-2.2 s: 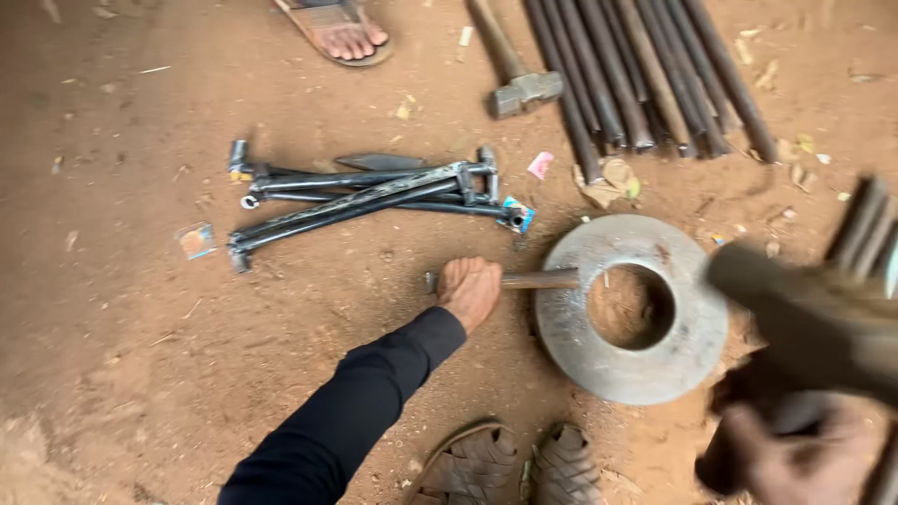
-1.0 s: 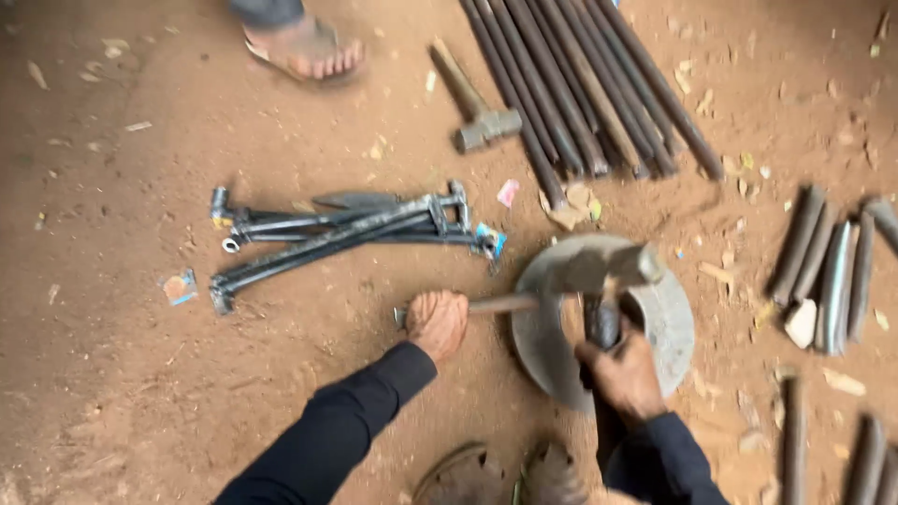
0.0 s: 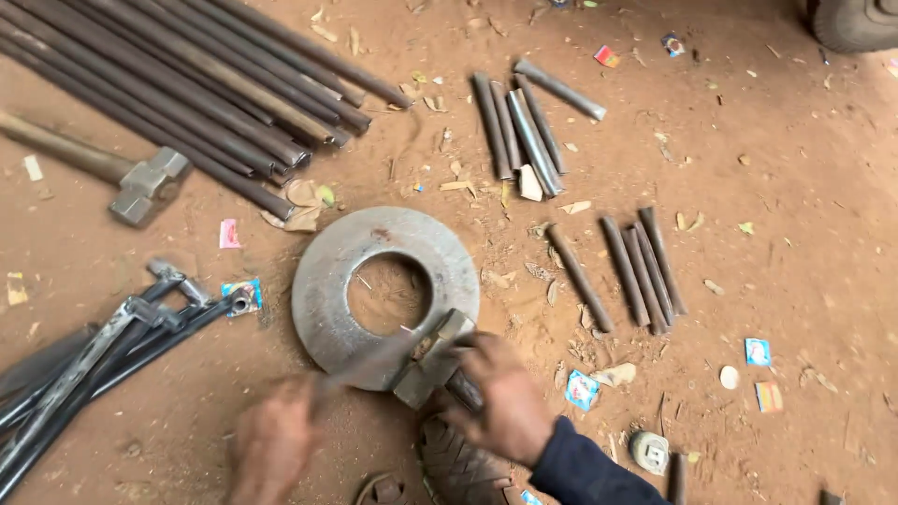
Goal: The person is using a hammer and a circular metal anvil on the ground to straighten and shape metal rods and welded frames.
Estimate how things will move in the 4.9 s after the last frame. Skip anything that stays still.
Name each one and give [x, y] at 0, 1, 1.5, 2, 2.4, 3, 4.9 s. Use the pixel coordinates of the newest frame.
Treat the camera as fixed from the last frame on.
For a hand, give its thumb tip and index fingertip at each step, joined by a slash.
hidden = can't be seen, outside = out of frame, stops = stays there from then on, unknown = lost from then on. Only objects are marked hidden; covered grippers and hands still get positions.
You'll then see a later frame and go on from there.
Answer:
sledgehammer with dark handle: [446, 370] [477, 343] [477, 343] [477, 343] [477, 343] [458, 327] hidden
short rusty metal pipe: [344, 376] [636, 240] [652, 267] [652, 267] [652, 267] [652, 267] hidden
short rusty metal pipe: [579, 278] [579, 278] [603, 255] [489, 286] [416, 326] [340, 373] [287, 337]
right hand: [447, 403]/[446, 350] [631, 270]/[680, 247] [608, 288]/[622, 276] [498, 326]/[492, 300] [436, 370]/[415, 328] [418, 375]/[391, 384] unknown

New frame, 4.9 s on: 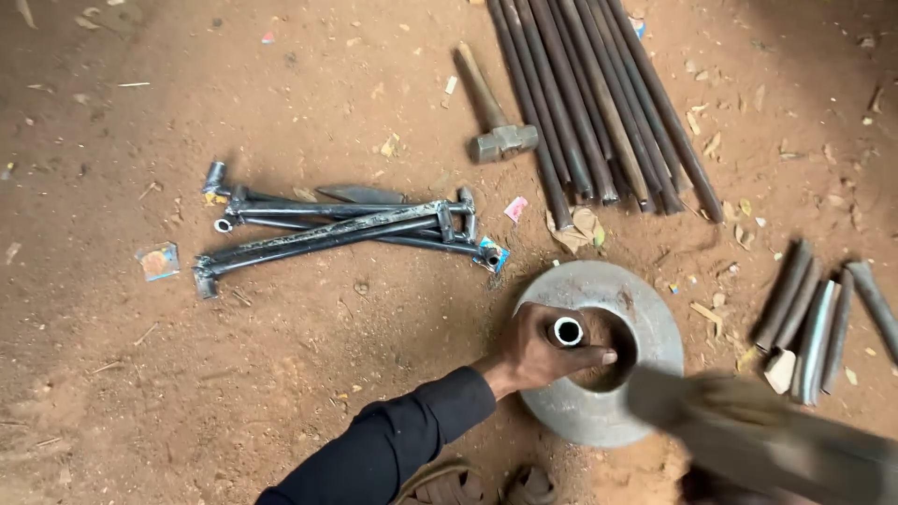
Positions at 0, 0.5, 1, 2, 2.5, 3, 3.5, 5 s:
sledgehammer with dark handle: hidden [732, 416] [725, 407] [709, 386] [698, 405] [792, 396] [708, 422] [633, 439]
short rusty metal pipe: [564, 334] [598, 338] [603, 336] [585, 340] [585, 327] [596, 343] [573, 332] [481, 360]
left hand: [605, 362]/[577, 359] [603, 350]/[609, 352] [615, 352]/[601, 355] [610, 369]/[612, 343] [613, 354]/[588, 353] [618, 364]/[612, 347] [608, 359]/[597, 349] [479, 369]/[468, 368]

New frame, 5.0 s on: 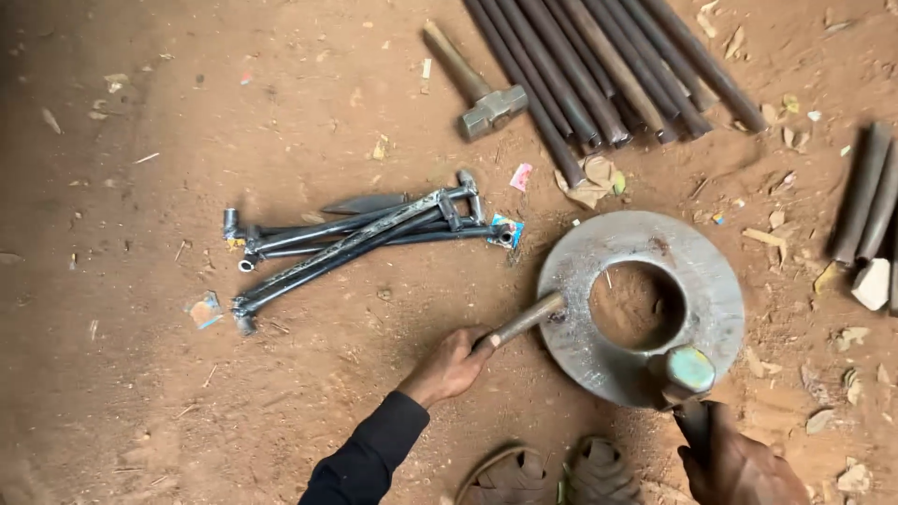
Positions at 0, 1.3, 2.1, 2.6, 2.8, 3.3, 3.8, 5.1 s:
sledgehammer with dark handle: [685, 390] [676, 398] [674, 394] [673, 391] [673, 391] [680, 399] [701, 386] [630, 290]
left hand: [498, 343]/[490, 344] [501, 352]/[486, 348] [504, 354]/[498, 345] [493, 343]/[494, 353] [493, 338]/[488, 359] [494, 336]/[489, 326] [502, 334]/[484, 338] [503, 323]/[475, 324]
right hand: [681, 452]/[709, 409] [667, 446]/[702, 396] [665, 443]/[697, 404] [666, 439]/[695, 407] [664, 438]/[693, 408] [668, 448]/[703, 408] [687, 462]/[703, 423] [612, 361]/[623, 345]

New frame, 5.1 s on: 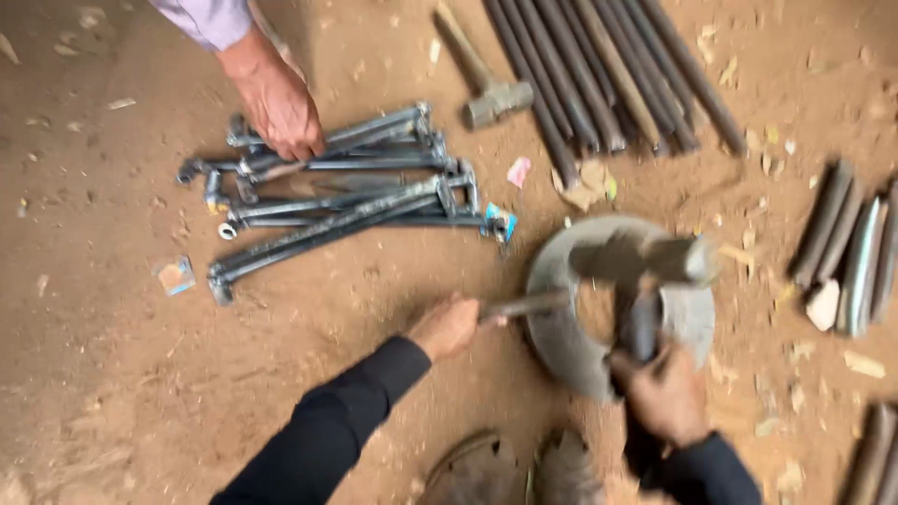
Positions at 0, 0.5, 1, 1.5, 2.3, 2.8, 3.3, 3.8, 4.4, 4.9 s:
sledgehammer with dark handle: [640, 288] [609, 308] [775, 279] [753, 240] [684, 312] [625, 378] [632, 372] [817, 316] [726, 268] [628, 292]
short rusty metal pipe: [498, 310] [495, 302] [500, 305] [492, 300] [498, 309] [491, 310] [497, 308] [495, 310] [485, 305] [480, 309]
left hand: [507, 311]/[476, 311] [503, 313]/[472, 321] [496, 313]/[466, 322] [500, 315]/[469, 314] [501, 318]/[472, 324] [481, 329]/[474, 319] [498, 323]/[475, 319] [498, 322]/[471, 317] [492, 319]/[461, 318] [486, 322]/[455, 321]
right hand: [617, 357]/[627, 341] [614, 359]/[630, 339] [681, 350]/[691, 342] [687, 340]/[690, 331] [624, 366]/[632, 359] [606, 432]/[629, 395] [613, 437]/[629, 409] [682, 380]/[690, 374] [660, 350]/[670, 326] [606, 365]/[613, 346]

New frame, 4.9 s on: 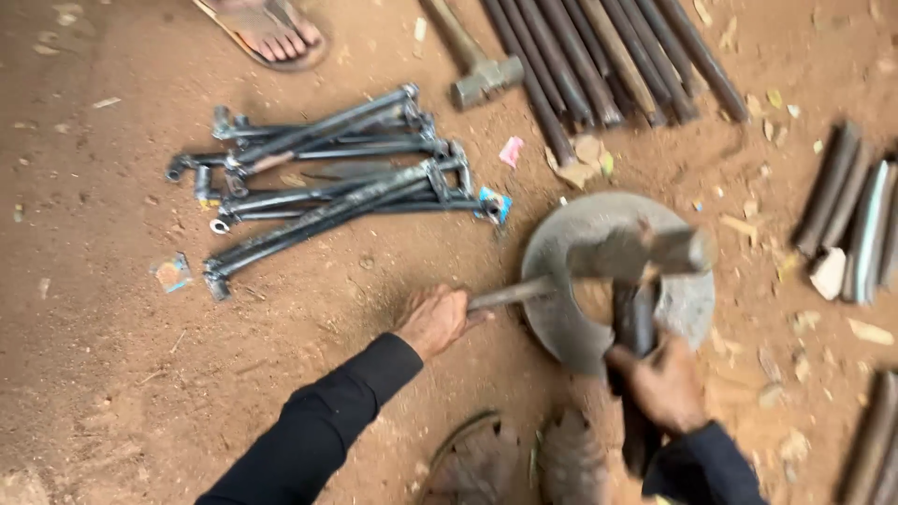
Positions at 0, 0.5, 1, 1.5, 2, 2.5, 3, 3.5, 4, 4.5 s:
sledgehammer with dark handle: [636, 283] [603, 316] [645, 365] [651, 369] [710, 385] [710, 385] [710, 385] [637, 383] stops
short rusty metal pipe: [484, 300] [481, 303] [490, 327] [474, 304] [551, 329] [586, 331] [501, 291] [485, 287] [473, 294] [484, 293]
left hand: [490, 313]/[460, 312] [491, 319]/[458, 315] [487, 346]/[468, 347] [499, 324]/[492, 313] [535, 306]/[546, 333] [593, 364]/[562, 303] [520, 303]/[502, 288] [484, 284]/[481, 286] [470, 285]/[462, 294] [483, 287]/[480, 294]
right hand: [613, 356]/[620, 336] [589, 377]/[593, 362] [615, 418]/[627, 423] [620, 425]/[635, 422] [612, 384]/[618, 346] [633, 341]/[644, 320] [687, 361]/[682, 346] [628, 429]/[649, 414] unknown

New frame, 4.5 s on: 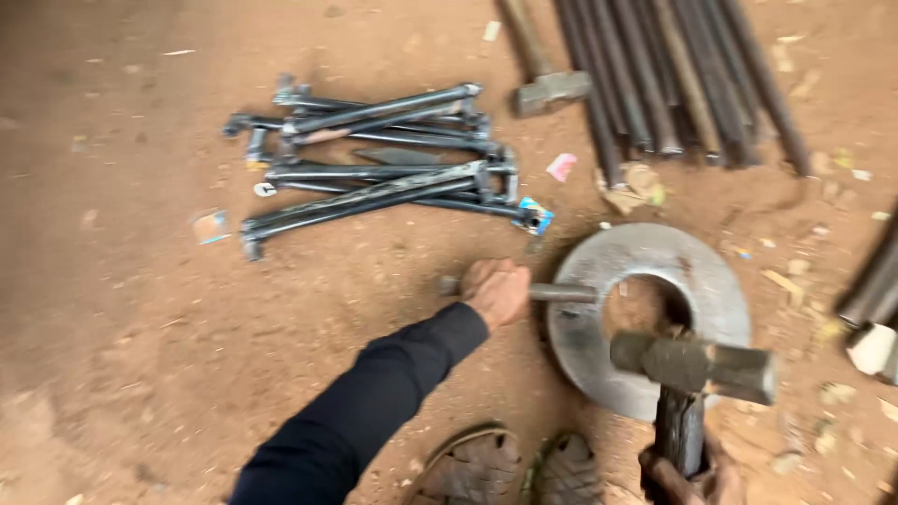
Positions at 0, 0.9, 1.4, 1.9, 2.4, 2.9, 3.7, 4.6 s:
sledgehammer with dark handle: [685, 389] [650, 399] [676, 389] [726, 368] [862, 313] [675, 312] [762, 295] [685, 378]
left hand: [519, 283]/[513, 290] [519, 289]/[515, 291] [513, 283]/[505, 292] [527, 275]/[522, 281] [523, 273]/[516, 280] [522, 272]/[516, 278] [520, 278]/[513, 282] [511, 305]/[506, 293]
right hand: [659, 463]/[671, 424] [618, 447]/[647, 415] unknown

